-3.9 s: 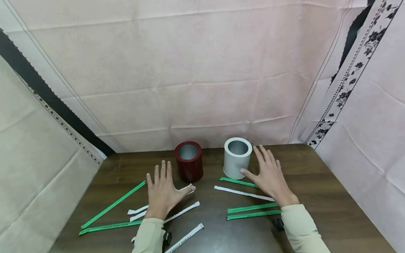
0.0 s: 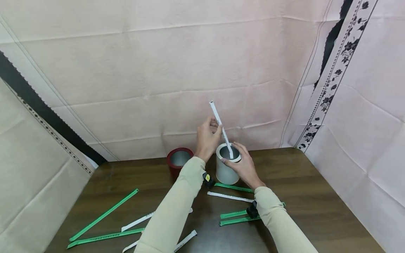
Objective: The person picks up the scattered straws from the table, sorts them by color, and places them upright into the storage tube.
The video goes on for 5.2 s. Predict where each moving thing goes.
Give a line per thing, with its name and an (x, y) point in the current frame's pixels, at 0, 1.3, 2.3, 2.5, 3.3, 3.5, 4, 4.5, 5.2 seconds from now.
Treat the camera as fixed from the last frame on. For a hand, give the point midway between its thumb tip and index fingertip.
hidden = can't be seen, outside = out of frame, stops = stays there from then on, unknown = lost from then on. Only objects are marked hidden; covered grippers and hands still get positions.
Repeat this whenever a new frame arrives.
white wrapped straw: (223, 131) (220, 150) stops
white wrapped straw: (156, 211) (156, 211) (164, 204) (172, 191) (210, 134) (220, 128) (235, 149) stops
white wrapped straw: (133, 245) (133, 245) (133, 245) (133, 245) (133, 245) (133, 245) (133, 245) (133, 245) (162, 226)
left hand: (220, 124) (162, 201) (167, 204) unknown

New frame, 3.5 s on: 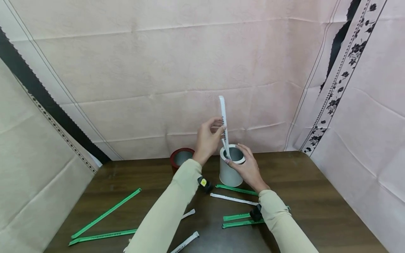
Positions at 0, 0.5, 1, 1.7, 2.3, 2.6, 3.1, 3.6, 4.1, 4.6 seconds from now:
white wrapped straw: (225, 128) (239, 150) (241, 147) stops
white wrapped straw: (186, 215) (186, 215) (186, 215) (164, 226) (177, 208) (191, 171) (219, 125) (224, 140) (222, 149) (222, 149)
left hand: (224, 124) (234, 145) (201, 175) (168, 223) (180, 205) (192, 170) (218, 124) (222, 139) (200, 177) (172, 235)

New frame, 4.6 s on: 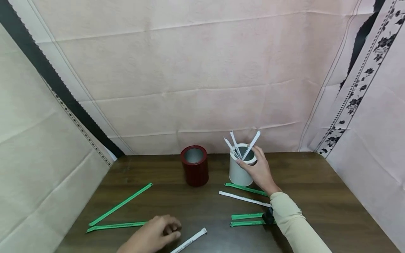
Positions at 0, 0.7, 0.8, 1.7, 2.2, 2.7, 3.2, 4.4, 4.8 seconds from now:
white wrapped straw: (181, 247) (184, 240) (187, 231) (233, 126) (245, 149) (237, 158) stops
white wrapped straw: (248, 200) (248, 200) (248, 200) (248, 200) (248, 200) (248, 200) (250, 200) (218, 151) (240, 119)
left hand: (180, 231) (184, 240) (188, 232) (234, 123) (246, 147) (230, 174) (251, 203) (219, 154) (238, 118)

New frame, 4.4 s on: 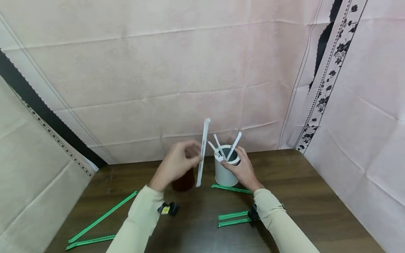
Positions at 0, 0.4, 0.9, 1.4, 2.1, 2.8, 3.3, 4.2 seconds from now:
white wrapped straw: (202, 153) (222, 121) (226, 147) (221, 153) stops
green wrapped straw: (241, 190) (241, 190) (241, 190) (241, 190) (241, 190) (241, 190) (242, 194) (203, 137)
left hand: (203, 155) (219, 120) (225, 138) (195, 129) (179, 157) (181, 164) stops
right hand: (224, 155) (223, 155) (224, 155) (224, 154) (224, 155) (245, 179) (247, 197) (199, 149)

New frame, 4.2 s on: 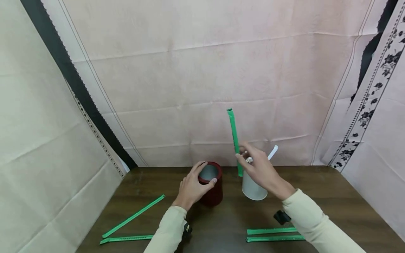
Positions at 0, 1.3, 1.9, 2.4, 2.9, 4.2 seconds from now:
green wrapped straw: (236, 143) (199, 172) stops
green wrapped straw: (278, 231) (278, 231) (277, 222) (248, 186) (210, 142) (204, 163)
right hand: (233, 154) (278, 221) (276, 223) (246, 189) (209, 147) (288, 220)

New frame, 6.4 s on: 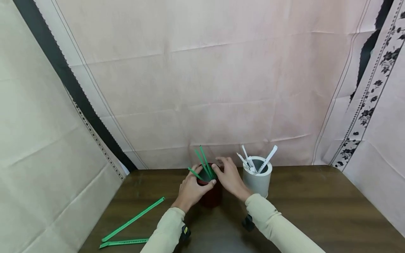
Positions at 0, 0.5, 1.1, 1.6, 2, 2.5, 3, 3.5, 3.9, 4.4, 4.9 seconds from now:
green wrapped straw: (135, 242) (135, 242) (135, 242) (141, 238) (161, 205) (188, 160) (209, 158) (215, 165) stops
green wrapped straw: (134, 219) (134, 219) (134, 219) (134, 219) (134, 219) (134, 219) (134, 219) (134, 219) (134, 219) (148, 216) (171, 194)
left hand: (209, 172) (201, 168) (162, 208) (145, 240) unknown
right hand: (212, 161) (204, 171) stops

